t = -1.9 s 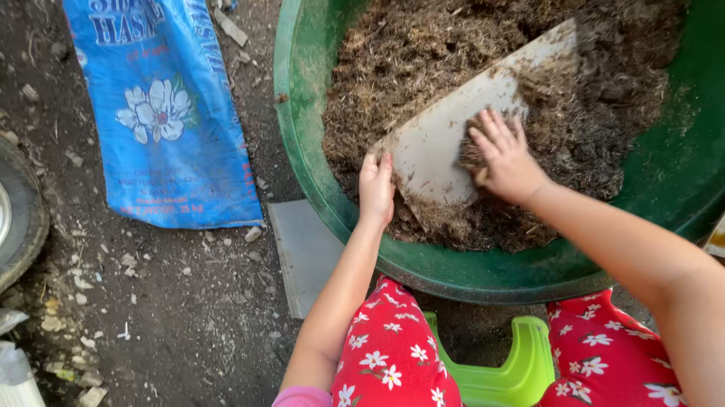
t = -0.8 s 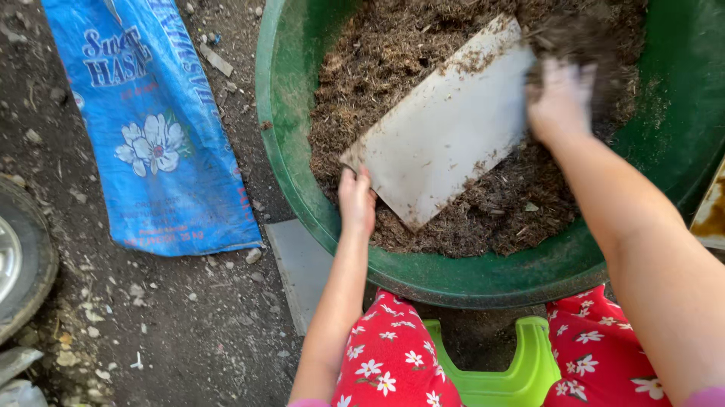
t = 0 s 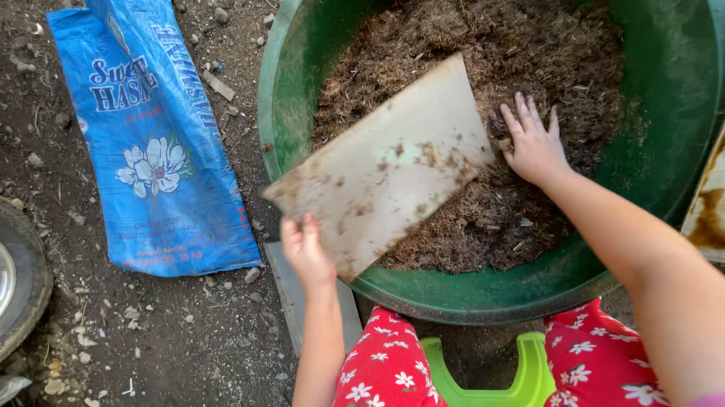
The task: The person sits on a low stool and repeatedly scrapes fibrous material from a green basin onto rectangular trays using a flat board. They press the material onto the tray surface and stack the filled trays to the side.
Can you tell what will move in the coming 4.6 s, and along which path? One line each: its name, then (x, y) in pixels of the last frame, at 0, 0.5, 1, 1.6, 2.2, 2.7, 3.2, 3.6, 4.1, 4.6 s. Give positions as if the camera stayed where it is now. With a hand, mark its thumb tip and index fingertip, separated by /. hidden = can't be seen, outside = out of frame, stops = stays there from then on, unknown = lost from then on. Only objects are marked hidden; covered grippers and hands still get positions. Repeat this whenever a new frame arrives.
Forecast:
pale grey rectangular tray: (383, 167) (373, 127) (343, 153) (225, 138) (236, 141) (268, 295) (309, 273) (312, 297) stops
pale rectangular tray with brown stains: (709, 198) (709, 198) (709, 198) (709, 198) (709, 198) (709, 198) (709, 198) (709, 198) outside outside
wad of brown fibre: (523, 122) (506, 151) (372, 129) hidden hidden hidden hidden hidden hidden hidden
left hand: (308, 212)/(307, 209) (299, 222)/(291, 209) (306, 203)/(283, 183) (192, 270)/(160, 267) (176, 235)/(167, 235) (260, 361)/(261, 349) (302, 320)/(311, 329) (297, 222)/(300, 215) (633, 180)/(624, 161) (645, 188)/(621, 170)
right hand: (503, 142)/(506, 104) (493, 184)/(484, 136) (363, 173)/(350, 142) (458, 118)/(446, 87) (457, 117)/(450, 79) (575, 102)/(581, 76) outside outside outside outside

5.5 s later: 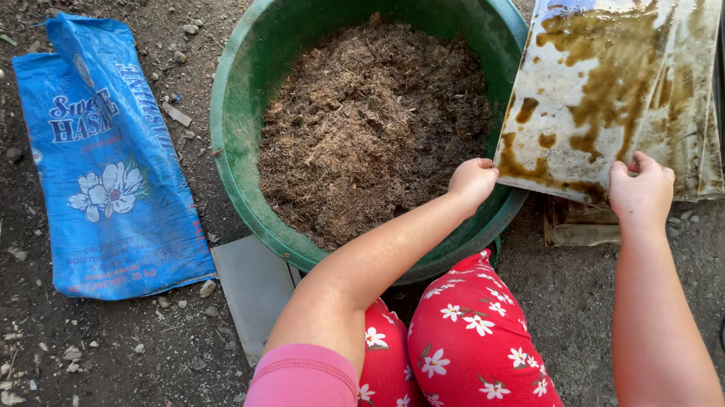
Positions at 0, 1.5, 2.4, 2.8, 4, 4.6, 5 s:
pale rectangular tray with brown stains: (583, 96) (252, 112) (353, 160) (358, 162) (357, 176) stops
wad of brown fibre: hidden hidden hidden (461, 144) (430, 193) (400, 144) (354, 200)
left hand: (498, 169)/(497, 163) (156, 152)/(161, 144) (281, 186)/(257, 173) (313, 209)/(308, 206) (297, 223)/(290, 213) (313, 231)/(302, 221) (315, 233)/(302, 223)
right hand: (618, 165)/(638, 157) (421, 193)/(409, 173) (531, 164)/(541, 168) (454, 176)/(455, 134) (430, 204)/(431, 167) (400, 170)/(398, 150) (356, 219)/(347, 186)

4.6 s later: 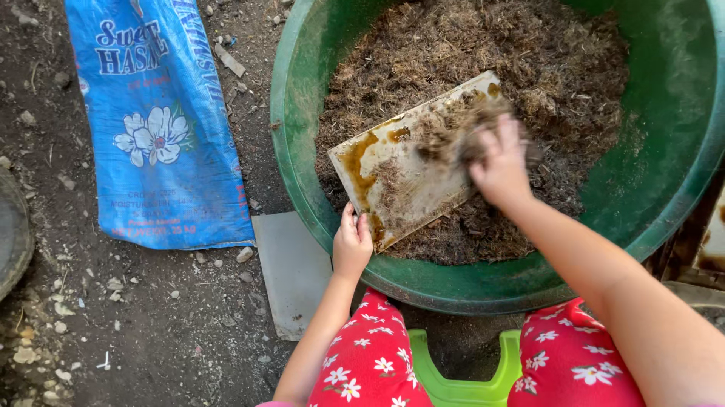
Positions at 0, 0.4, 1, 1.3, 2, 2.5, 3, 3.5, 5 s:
pale rectangular tray with brown stains: (417, 158) (418, 157) (413, 165) (419, 159) (419, 161) (420, 156) (419, 156) (421, 156) (435, 142)
wad of brown fibre: (481, 133) (416, 192) (499, 108) (392, 173) (515, 157) (406, 185) (402, 179) (535, 91) (356, 139)
right hand: (474, 165)/(477, 140) (413, 213)/(410, 175) (483, 107)/(507, 76) (369, 201)/(356, 167) (504, 166)/(514, 132) (408, 195)/(374, 182) (382, 205)/(380, 166) (511, 103)/(505, 82) (364, 172)/(339, 151)

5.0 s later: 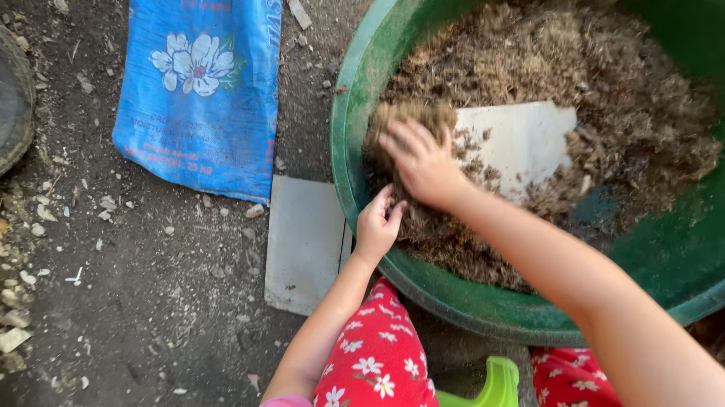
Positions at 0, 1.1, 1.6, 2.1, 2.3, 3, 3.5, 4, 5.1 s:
pale rectangular tray with brown stains: (485, 156) (473, 161) (470, 164) (467, 168) (469, 164) (479, 163) (482, 166) (484, 168) (474, 160)
wad of brown fibre: (408, 130) (460, 147) (414, 194) (583, 181) (536, 194) (412, 194) (483, 217) (530, 225) (470, 104)
left hand: (402, 203)/(392, 185) (390, 199)/(382, 185) (375, 204)/(385, 194) (382, 203)/(388, 191) (379, 199)/(388, 188) (360, 193)/(388, 185) (376, 192)/(390, 190) (401, 198)/(400, 189) (406, 215)/(399, 201)
right hand: (404, 165)/(387, 137) (450, 140)/(463, 112) (393, 223)/(383, 196) (547, 198)/(554, 161) (510, 192)/(541, 164) (408, 224)/(389, 200) (490, 251)/(464, 235) (520, 254)/(499, 222) (412, 166)/(430, 132)

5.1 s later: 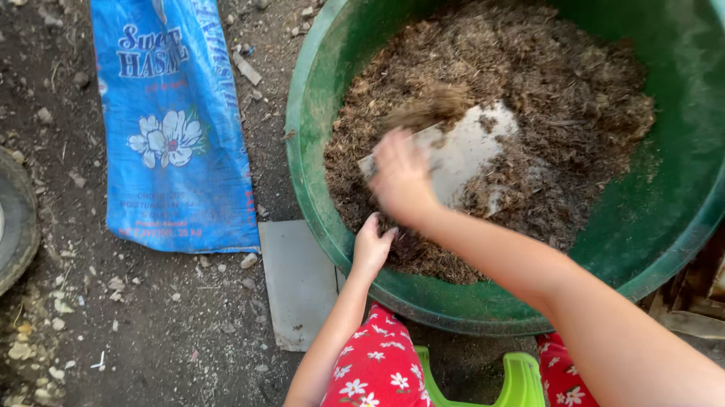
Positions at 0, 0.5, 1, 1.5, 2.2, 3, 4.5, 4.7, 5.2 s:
pale rectangular tray with brown stains: (444, 164) (441, 168) (429, 171) (436, 166) (454, 122) (440, 146) (435, 151) (437, 148) (440, 154)
wad of brown fibre: (421, 115) (538, 138) (491, 149) hidden hidden hidden (513, 130) (434, 191) (462, 164)
left hand: (393, 231)/(384, 219) (395, 225)/(390, 213) (357, 205)/(358, 200) (358, 207)/(354, 202) (320, 167)/(316, 152) (370, 211)/(364, 204) (391, 228)/(378, 210) (390, 226)/(376, 208) (393, 229)/(373, 206)
right hand: (384, 184)/(392, 149) (512, 146)/(535, 123) (456, 174)/(445, 162) (405, 167)/(397, 140) (604, 93)/(626, 81) (467, 235)/(479, 189) (493, 134)/(498, 113) (424, 207)/(421, 181) (443, 182)/(449, 147)

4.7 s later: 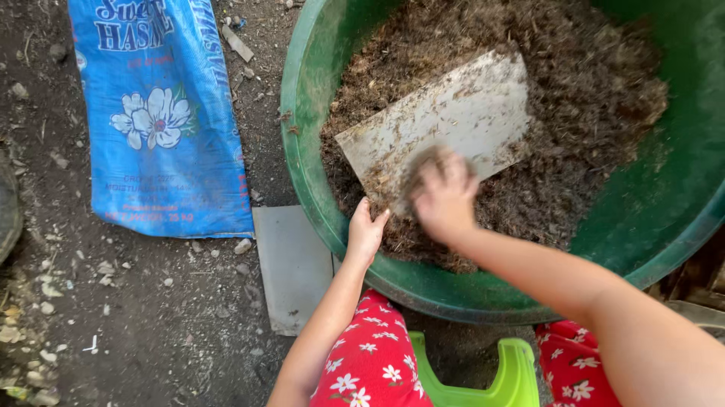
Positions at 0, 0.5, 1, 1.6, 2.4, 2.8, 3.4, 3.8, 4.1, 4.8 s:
pale rectangular tray with brown stains: (436, 131) (440, 138) (434, 141) (443, 131) (442, 140) (444, 132) (439, 130) (442, 133) (434, 139) (421, 140)
wad of brown fibre: (433, 176) (462, 148) (517, 77) (404, 189) (420, 86) hidden hidden hidden hidden hidden
left hand: (387, 211)/(373, 193) (389, 215)/(370, 191) (390, 214)/(366, 192) (387, 212)/(376, 190) (391, 215)/(374, 192) (380, 209)/(372, 194) (349, 196)/(369, 198) (348, 194)/(370, 198) (380, 203)/(369, 196) (350, 193)/(345, 185)
right hand: (422, 193)/(420, 166) (442, 167)/(450, 131) (489, 79)/(510, 50) (405, 211)/(383, 203) (404, 118)/(404, 83) (453, 202)/(429, 186) (431, 225)/(399, 226) (396, 235)/(369, 222) (500, 149)/(494, 119) (498, 87)/(523, 47)

